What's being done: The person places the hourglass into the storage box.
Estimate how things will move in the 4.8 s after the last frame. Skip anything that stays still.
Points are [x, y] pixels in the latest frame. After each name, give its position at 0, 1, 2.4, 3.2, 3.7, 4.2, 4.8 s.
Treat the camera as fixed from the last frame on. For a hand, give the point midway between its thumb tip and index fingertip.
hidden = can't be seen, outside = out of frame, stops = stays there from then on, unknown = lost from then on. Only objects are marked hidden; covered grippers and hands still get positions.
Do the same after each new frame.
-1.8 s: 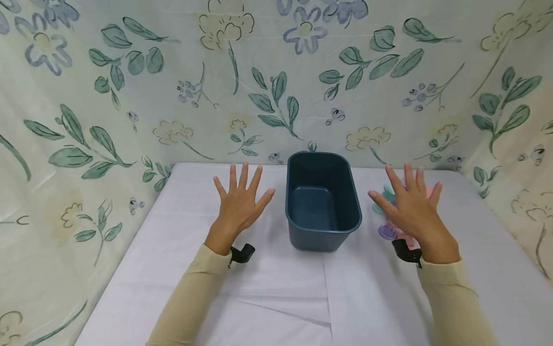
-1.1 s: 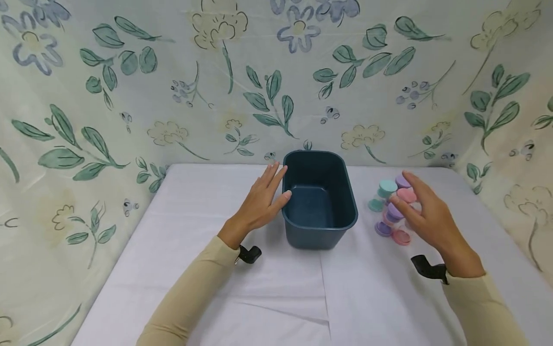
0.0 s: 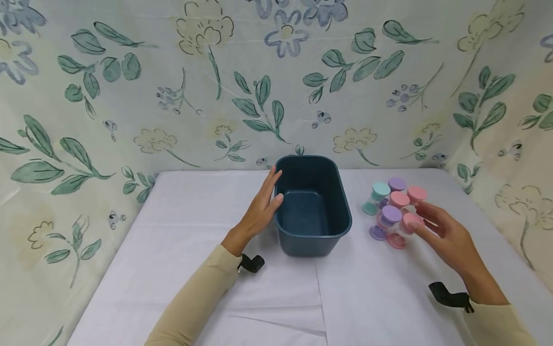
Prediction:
pink hourglass: [404, 232] [405, 231] [422, 230] [428, 218] [418, 209] [402, 197] [381, 186]
right hand: [419, 215] [416, 224] [437, 220] [446, 209] [436, 199] [420, 186] [395, 173]

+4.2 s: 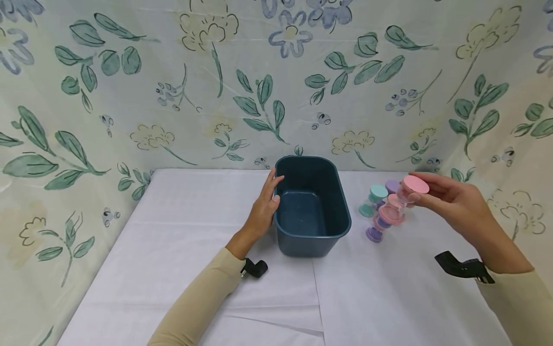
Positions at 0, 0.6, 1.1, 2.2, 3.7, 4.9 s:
pink hourglass: [403, 199] [382, 187] [361, 184] [324, 190] [298, 216] [292, 219]
right hand: [419, 188] [396, 175] [373, 174] [331, 181] [303, 209] [297, 215]

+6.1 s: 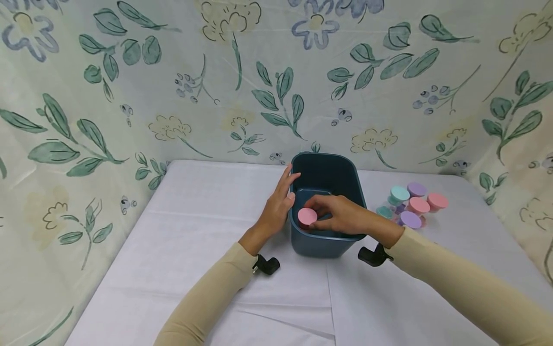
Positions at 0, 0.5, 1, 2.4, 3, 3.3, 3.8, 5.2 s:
right hand: [312, 218] [311, 216] [312, 212] [324, 200] [343, 194] [363, 189] [391, 186] [447, 182]

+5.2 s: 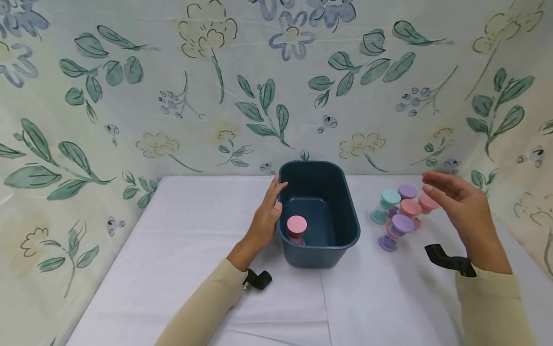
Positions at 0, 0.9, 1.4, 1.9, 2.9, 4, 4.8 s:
right hand: [432, 183] [442, 189] [439, 194] [436, 197] [431, 201] [432, 200] [438, 197]

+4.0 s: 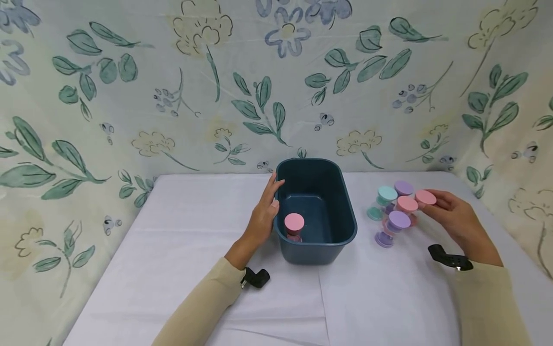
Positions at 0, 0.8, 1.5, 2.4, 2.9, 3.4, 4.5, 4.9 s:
pink hourglass: [419, 206] [423, 204] [432, 197] [441, 191] [439, 189] [430, 189] [416, 188] [406, 184]
right hand: [428, 197] [434, 194] [444, 187] [456, 180] [455, 177] [445, 177] [428, 176] [416, 173]

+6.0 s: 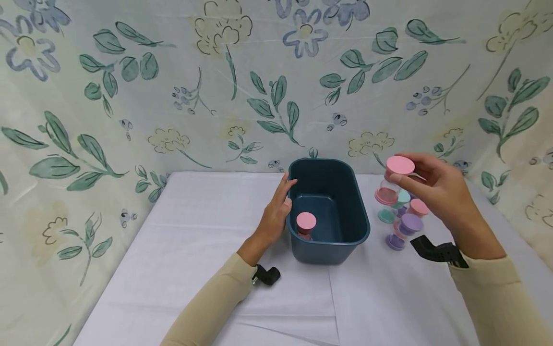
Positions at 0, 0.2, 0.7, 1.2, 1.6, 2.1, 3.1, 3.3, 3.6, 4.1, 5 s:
pink hourglass: [393, 181] [388, 179] [370, 178] [352, 181] [343, 186] [336, 189] [330, 195] [328, 199] [325, 201] [320, 202] [313, 202]
right hand: [400, 169] [393, 166] [374, 166] [355, 169] [346, 172] [338, 179] [332, 189] [331, 192] [328, 195] [324, 196] [319, 197]

